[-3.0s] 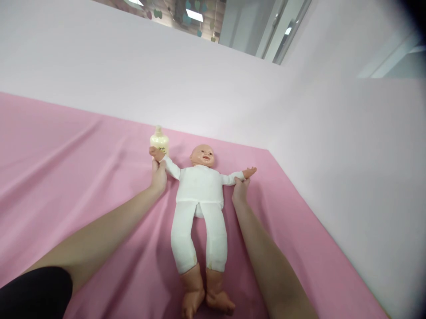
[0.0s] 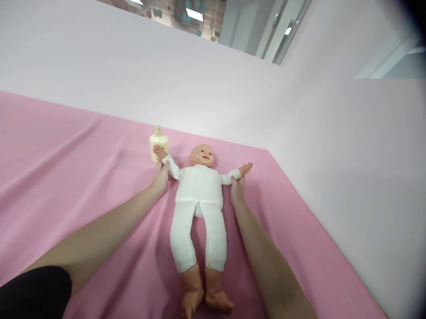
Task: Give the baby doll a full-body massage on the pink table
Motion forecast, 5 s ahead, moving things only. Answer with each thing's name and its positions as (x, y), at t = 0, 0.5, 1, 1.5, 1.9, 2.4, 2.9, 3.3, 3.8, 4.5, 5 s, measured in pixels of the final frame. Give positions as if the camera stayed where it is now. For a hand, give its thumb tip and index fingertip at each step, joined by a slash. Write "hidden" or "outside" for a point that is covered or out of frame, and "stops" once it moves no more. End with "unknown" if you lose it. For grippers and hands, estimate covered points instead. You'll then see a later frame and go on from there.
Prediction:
left hand: (168, 160)/(167, 159) (188, 173)/(191, 163) (169, 161)/(168, 160) (181, 167)/(181, 159) (187, 172)/(188, 161) (160, 161)/(160, 155) (168, 160)/(165, 154) (189, 174)/(191, 163) (165, 160)/(159, 153) (187, 172)/(188, 164) (172, 162)/(171, 156)
right hand: (232, 177)/(243, 166) (224, 182)/(219, 169) (233, 177)/(244, 168) (229, 179)/(233, 168) (224, 181)/(223, 168) (236, 178)/(250, 170) (237, 173)/(246, 164) (217, 179)/(217, 168) (241, 175)/(249, 168) (219, 178)/(222, 166) (231, 173)/(238, 163)

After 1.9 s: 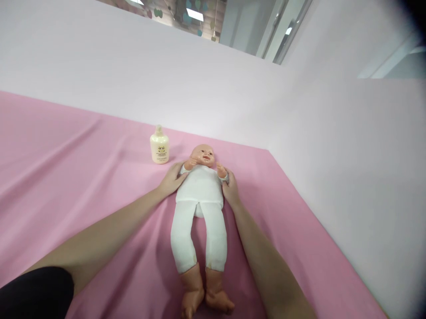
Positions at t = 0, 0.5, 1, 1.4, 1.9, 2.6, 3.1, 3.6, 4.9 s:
left hand: (188, 172)/(188, 161) (160, 162)/(160, 155) (168, 161)/(166, 155) (190, 174)/(191, 164) (165, 160)/(160, 153) (187, 173)/(188, 165) (173, 162)/(171, 157) (167, 160)/(165, 155) (163, 160)/(162, 155)
right hand: (225, 181)/(223, 168) (237, 178)/(250, 170) (238, 173)/(247, 165) (217, 180)/(217, 169) (241, 175)/(249, 168) (219, 178)/(222, 166) (231, 174)/(238, 163) (240, 175)/(248, 168) unknown

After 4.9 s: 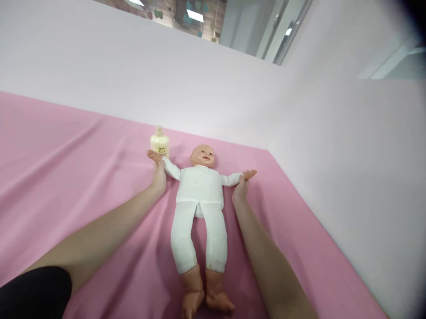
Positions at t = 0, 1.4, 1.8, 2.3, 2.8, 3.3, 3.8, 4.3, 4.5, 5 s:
left hand: (163, 160)/(162, 155) (163, 160)/(164, 155) (183, 167)/(183, 161) (180, 165)/(180, 162) (167, 161)/(166, 155) (182, 170)/(180, 158) (182, 170)/(183, 163) (185, 172)/(180, 159) (191, 183)/(192, 174) (184, 170)/(176, 154)

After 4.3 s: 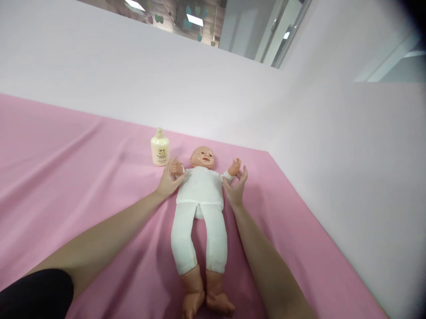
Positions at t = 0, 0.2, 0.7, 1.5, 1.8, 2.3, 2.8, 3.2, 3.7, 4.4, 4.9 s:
left hand: (186, 173)/(181, 161) (191, 185)/(192, 176) (184, 172)/(176, 156) (182, 173)/(182, 164) (183, 173)/(182, 164) (193, 183)/(191, 171) (183, 173)/(179, 156) (182, 173)/(181, 164) (186, 174)/(179, 158) (182, 174)/(181, 157) (182, 173)/(181, 163)
right hand: (224, 178)/(243, 166) (217, 183)/(225, 171) (223, 179)/(231, 166) (223, 179)/(227, 170) (223, 180)/(228, 170) (217, 181)/(226, 170) (223, 178)/(232, 165) (224, 179)/(228, 169) (221, 181)/(233, 166) (224, 179)/(230, 165) (223, 180)/(228, 169)

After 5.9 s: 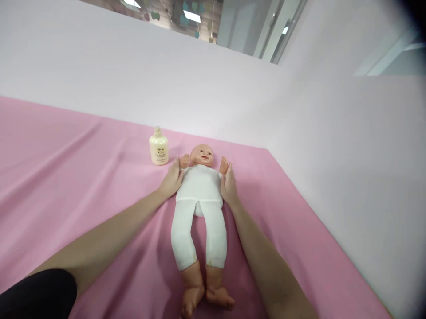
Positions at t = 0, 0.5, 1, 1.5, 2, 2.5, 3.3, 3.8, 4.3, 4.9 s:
left hand: (184, 172)/(179, 154) (179, 170)/(180, 162) (182, 171)/(179, 156) (184, 172)/(180, 156) (179, 171)/(180, 163) (182, 173)/(177, 158) (151, 163)/(150, 164) (149, 163)/(151, 164) (153, 162)/(155, 160) (186, 190)/(191, 180)
right hand: (222, 177)/(229, 163) (223, 176)/(225, 167) (223, 177)/(233, 164) (222, 178)/(228, 164) (222, 175)/(225, 162) (221, 177)/(233, 164) (247, 181)/(254, 176) unknown

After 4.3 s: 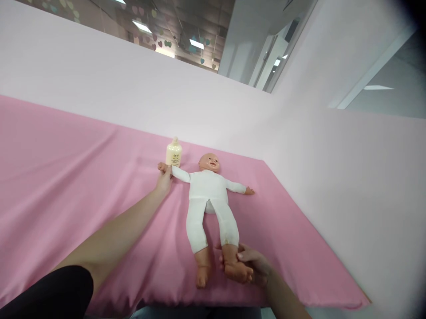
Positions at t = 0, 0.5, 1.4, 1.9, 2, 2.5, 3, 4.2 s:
left hand: (171, 166)/(171, 164) (200, 190)/(204, 182) (168, 165)/(168, 167) (199, 187)/(204, 180) (201, 189)/(207, 185) (182, 167)/(179, 162) (173, 164)/(171, 161) (174, 165)/(175, 161)
right hand: (237, 257)/(223, 249) (224, 194)/(215, 197) (235, 255)/(214, 247) unknown

